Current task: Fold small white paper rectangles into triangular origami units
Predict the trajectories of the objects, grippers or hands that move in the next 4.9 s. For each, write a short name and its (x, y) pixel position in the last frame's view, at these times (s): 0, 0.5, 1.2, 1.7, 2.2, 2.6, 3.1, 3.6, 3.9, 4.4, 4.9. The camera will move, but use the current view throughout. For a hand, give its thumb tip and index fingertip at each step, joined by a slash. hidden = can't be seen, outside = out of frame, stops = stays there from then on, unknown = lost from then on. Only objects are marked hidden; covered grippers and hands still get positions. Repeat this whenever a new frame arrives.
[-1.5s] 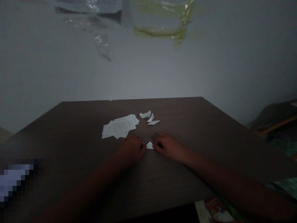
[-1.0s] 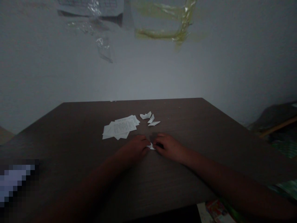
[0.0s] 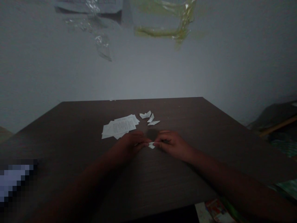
small folded white paper boat: (152, 145) (152, 143) (152, 142) (152, 146) (153, 144) (150, 137) (154, 137) (154, 141) stops
left hand: (147, 143)/(150, 147) (149, 145)/(152, 143) (151, 146)/(154, 144) (151, 149)/(154, 149) (150, 144)/(155, 148) (146, 141)/(149, 142) (153, 142)/(153, 143) (152, 143)/(153, 134) (150, 143)/(156, 137) (152, 140)/(153, 139) (153, 143)/(150, 137)
right hand: (153, 144)/(155, 148) (154, 143)/(157, 147) (155, 142)/(155, 146) (154, 146)/(156, 149) (155, 144)/(160, 149) (154, 138)/(159, 146) (152, 141)/(154, 145) (154, 141)/(154, 139) stops

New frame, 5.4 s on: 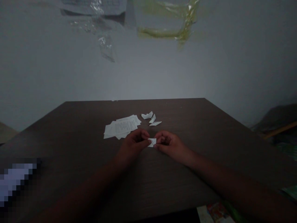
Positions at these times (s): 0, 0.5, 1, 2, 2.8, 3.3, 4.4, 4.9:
small folded white paper boat: (152, 142) (155, 148) (156, 145) (154, 149) (153, 136) (154, 136) (156, 138) (155, 139)
left hand: (151, 142)/(147, 139) (154, 145)/(155, 146) (158, 147)/(157, 149) (154, 146)/(152, 151) (148, 135)/(146, 138) (147, 138)/(146, 134) (153, 143)/(153, 143) (154, 143)/(149, 144)
right hand: (152, 148)/(153, 141) (151, 155)/(157, 150) (151, 146)/(159, 147) (153, 149)/(158, 153) (156, 136)/(158, 138) (156, 134)/(160, 137) (156, 135)/(157, 135) (154, 136)/(151, 132)

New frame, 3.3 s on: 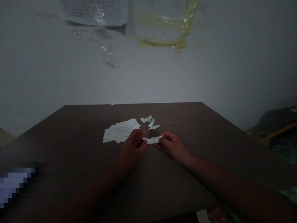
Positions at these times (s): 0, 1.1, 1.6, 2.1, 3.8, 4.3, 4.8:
small folded white paper boat: (153, 140) (155, 142) (154, 144) (155, 142) (153, 124) stops
white printed paper rectangle: hidden hidden hidden hidden (123, 129) (148, 146) (151, 149)
left hand: (147, 142)/(146, 138) (152, 147)/(152, 148) (154, 148)/(149, 148) (154, 147)/(150, 145) (129, 133)/(131, 135) (146, 150)/(147, 151) (145, 154)/(150, 153)
right hand: (155, 138)/(159, 141) (155, 139)/(156, 139) (153, 140)/(150, 136) (155, 139)/(152, 128) (155, 142)/(155, 135) (157, 146)/(156, 147) (156, 148)/(151, 147)

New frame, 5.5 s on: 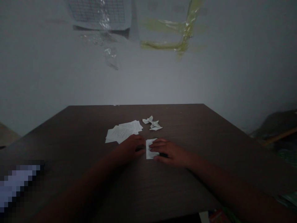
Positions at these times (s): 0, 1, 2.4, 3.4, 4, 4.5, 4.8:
right hand: (152, 160)/(146, 153) (152, 162)/(146, 155) (153, 158)/(147, 156) (153, 158)/(147, 156) (153, 159)/(146, 156) (154, 152)/(153, 156) (154, 147)/(154, 149)

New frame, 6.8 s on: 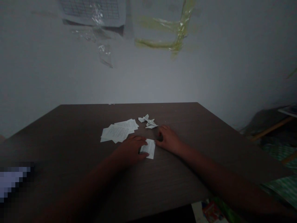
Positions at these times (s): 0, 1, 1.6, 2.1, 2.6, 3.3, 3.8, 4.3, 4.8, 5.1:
left hand: (144, 154)/(147, 146) (144, 155)/(147, 147) (145, 155)/(147, 145) (144, 157)/(148, 146) (144, 158)/(148, 147) (143, 154)/(146, 148) (141, 148)/(146, 149) (141, 147)/(144, 148) (139, 149)/(143, 151) (139, 149)/(143, 151)
right hand: (155, 141)/(158, 138) (153, 155)/(157, 152) (155, 146)/(159, 145) (153, 151)/(157, 149) (154, 147)/(154, 142) (153, 145)/(154, 146) (152, 154)/(150, 155) (151, 157)/(145, 154) (151, 159)/(144, 155) (150, 159)/(143, 155)

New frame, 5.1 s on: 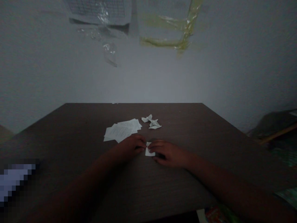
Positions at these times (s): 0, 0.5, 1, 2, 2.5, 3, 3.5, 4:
left hand: (142, 149)/(146, 151) (143, 149)/(146, 151) (142, 151)/(146, 156) (145, 152)/(148, 148) (145, 152)/(148, 148) (144, 153)/(147, 148) (146, 155)/(148, 148) (147, 155)/(148, 148)
right hand: (154, 160)/(146, 155) (154, 158)/(147, 154) (153, 158)/(146, 154) (154, 157)/(146, 154) (153, 144)/(151, 147) (155, 159)/(152, 148) (152, 150)/(154, 149) (154, 151)/(155, 147)

